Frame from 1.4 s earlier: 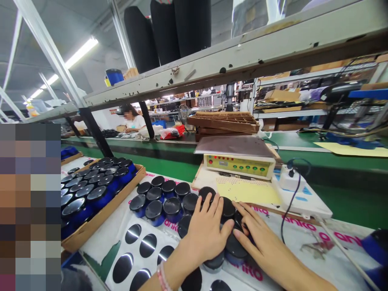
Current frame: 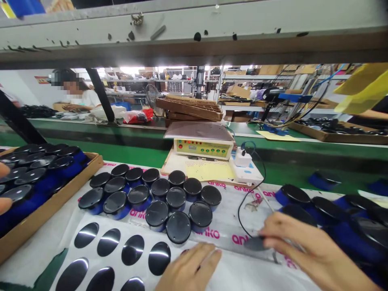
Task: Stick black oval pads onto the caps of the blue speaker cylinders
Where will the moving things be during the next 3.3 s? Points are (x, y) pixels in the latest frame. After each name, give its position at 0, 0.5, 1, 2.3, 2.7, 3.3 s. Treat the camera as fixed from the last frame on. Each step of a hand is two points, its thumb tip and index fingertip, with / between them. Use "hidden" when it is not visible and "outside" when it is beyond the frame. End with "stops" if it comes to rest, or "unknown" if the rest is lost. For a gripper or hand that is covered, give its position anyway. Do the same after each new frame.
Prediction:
blue speaker cylinder with black cap: (211, 198) (228, 237) (203, 271) stops
black oval pad: (256, 243) (246, 196) (209, 268) (205, 269) stops
left hand: (214, 274)/(218, 247) (233, 247)/(231, 212) outside/(204, 244) outside/(203, 244) outside/(203, 243) outside/(204, 241)
right hand: (262, 240)/(256, 241) (254, 191)/(252, 196) (220, 250)/(228, 272) (215, 254)/(222, 271) (216, 253)/(223, 247) (210, 244)/(205, 250)

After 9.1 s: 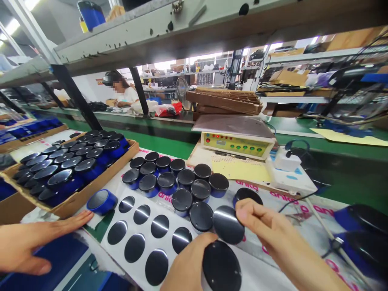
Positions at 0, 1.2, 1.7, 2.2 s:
blue speaker cylinder with black cap: (221, 268) (202, 262) stops
black oval pad: (229, 225) (203, 258) (203, 259) (207, 260)
left hand: (226, 289)/(221, 234) (212, 285)/(201, 235) (211, 283)/(202, 237) (206, 281)/(195, 233)
right hand: (240, 207)/(240, 222) (209, 242)/(221, 259) (208, 242)/(220, 259) (202, 283)/(195, 239)

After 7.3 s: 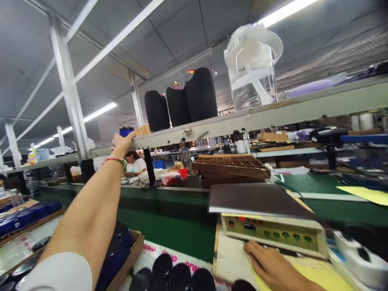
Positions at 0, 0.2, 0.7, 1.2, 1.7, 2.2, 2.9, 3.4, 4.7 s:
blue speaker cylinder with black cap: (126, 133) (116, 141) outside outside outside outside outside outside outside
left hand: (129, 129)/(120, 128) (130, 139)/(111, 144) outside/(184, 237) outside/(188, 270) outside/(182, 269) outside/(182, 273) outside/(183, 276) outside/(183, 276) outside/(183, 269)
right hand: (253, 257)/(244, 257) (248, 260)/(245, 258) outside/(210, 238) outside/(208, 275) outside/(208, 265) outside/(204, 275) outside/(204, 288) outside/(205, 288) outside/(224, 255)

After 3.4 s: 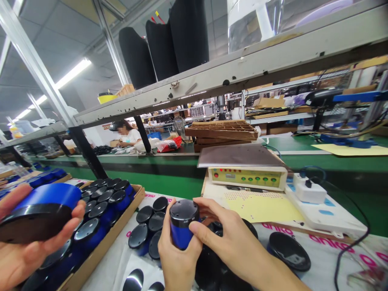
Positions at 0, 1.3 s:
blue speaker cylinder with black cap: (184, 223) (201, 202)
left hand: (195, 223)/(174, 203) (202, 221)/(173, 199)
right hand: (192, 222)/(188, 205) (197, 217)/(205, 186)

